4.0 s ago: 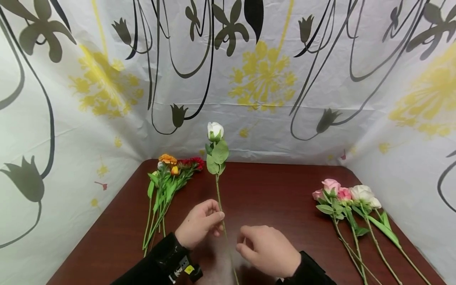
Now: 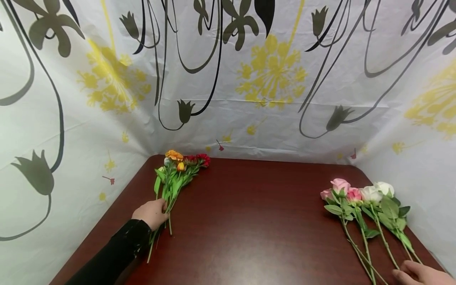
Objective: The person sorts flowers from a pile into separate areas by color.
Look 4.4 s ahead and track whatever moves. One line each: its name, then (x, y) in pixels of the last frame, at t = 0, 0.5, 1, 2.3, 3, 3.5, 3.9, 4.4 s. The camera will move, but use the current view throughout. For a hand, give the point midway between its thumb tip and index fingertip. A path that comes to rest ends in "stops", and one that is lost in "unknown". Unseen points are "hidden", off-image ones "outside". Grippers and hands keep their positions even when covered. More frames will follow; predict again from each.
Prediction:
red carnation: (187, 178) (187, 178) (188, 179) (203, 151) (258, 183) (275, 196) (308, 210) (320, 215)
left hand: (166, 216) (167, 213) (170, 207) (191, 196) (247, 240) (261, 255) (245, 248) (220, 231)

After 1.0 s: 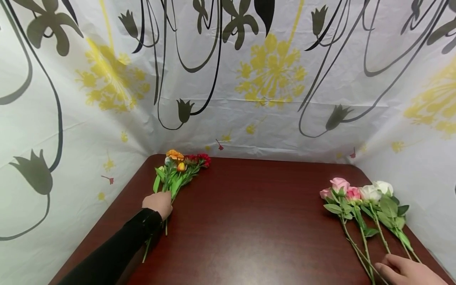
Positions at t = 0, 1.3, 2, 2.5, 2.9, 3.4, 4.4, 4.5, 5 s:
red carnation: (187, 178) (203, 151) (258, 182) (275, 195) (307, 210) (319, 215) (316, 221) stops
left hand: (170, 207) (191, 195) (247, 239) (261, 254) (245, 247) (220, 230) (209, 228) (208, 227) (188, 216)
right hand: (383, 273) (343, 251) (258, 233) (269, 231) (310, 235) (326, 244) (327, 252) (328, 252) (336, 250)

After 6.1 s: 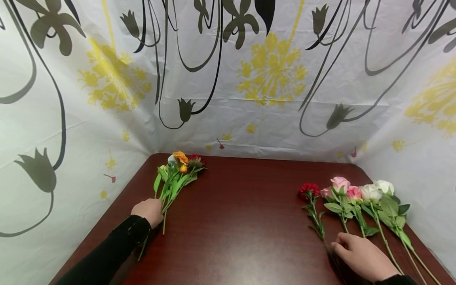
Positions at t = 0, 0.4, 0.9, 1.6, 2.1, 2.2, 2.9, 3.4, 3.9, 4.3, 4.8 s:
orange-yellow tulip: (174, 192) (174, 191) (179, 191) (229, 201) (267, 215) (268, 216) (285, 226) (285, 228) stops
left hand: (160, 216) (159, 215) (168, 213) (217, 233) (257, 252) (260, 253) (246, 245) (231, 241) (203, 219) (172, 206) (167, 211)
right hand: (337, 249) (336, 249) (333, 248) (284, 246) (265, 237) (267, 236) (289, 243) (289, 245) (297, 237) (309, 235) (312, 238)

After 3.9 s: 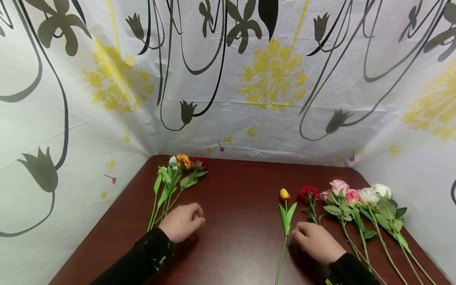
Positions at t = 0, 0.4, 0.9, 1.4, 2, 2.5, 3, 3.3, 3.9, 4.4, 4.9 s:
dark red flower with broad leaves: (190, 180) (190, 180) (190, 182) (191, 178) (192, 167) (201, 162) (248, 189) (256, 197) (296, 193) (322, 204) (313, 216)
left hand: (205, 220) (173, 207) (168, 212) (168, 212) (173, 206) (184, 206) (214, 223) (222, 233) (223, 241) (219, 241) (213, 240)
right hand: (298, 238) (310, 236) (312, 240) (310, 241) (310, 243) (302, 242) (244, 234) (230, 222) (296, 226) (335, 241) (330, 250)

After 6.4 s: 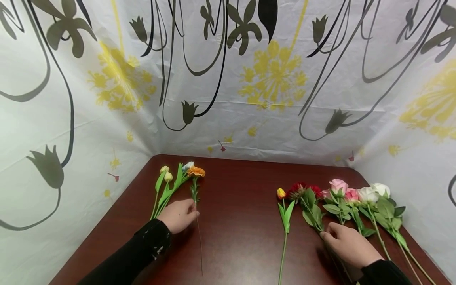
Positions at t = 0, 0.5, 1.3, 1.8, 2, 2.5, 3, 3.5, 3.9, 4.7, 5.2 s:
orange carnation: (195, 192) (193, 188) (206, 188) (235, 200) (243, 203) (252, 207) (253, 206) (283, 213) (287, 214) stops
left hand: (198, 216) (196, 202) (203, 207) (239, 222) (250, 225) (260, 229) (262, 229) (249, 228) (245, 227) (217, 218) (177, 205)
right hand: (329, 239) (321, 240) (300, 242) (268, 258) (256, 259) (259, 252) (266, 247) (298, 241) (302, 246) (307, 243) (318, 241)

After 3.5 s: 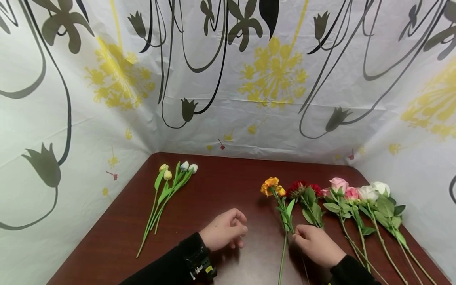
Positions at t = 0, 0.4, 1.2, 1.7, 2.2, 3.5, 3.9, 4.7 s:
pale blue tulip: (175, 188) (175, 188) (175, 188) (175, 188) (178, 189) (198, 193) (222, 210) (246, 223)
left hand: (249, 227) (245, 226) (217, 217) (176, 204) (162, 211) (181, 223) (208, 246) (245, 269)
right hand: (299, 240) (302, 244) (307, 242) (318, 240) (320, 242) (313, 242) (288, 237) (251, 239)

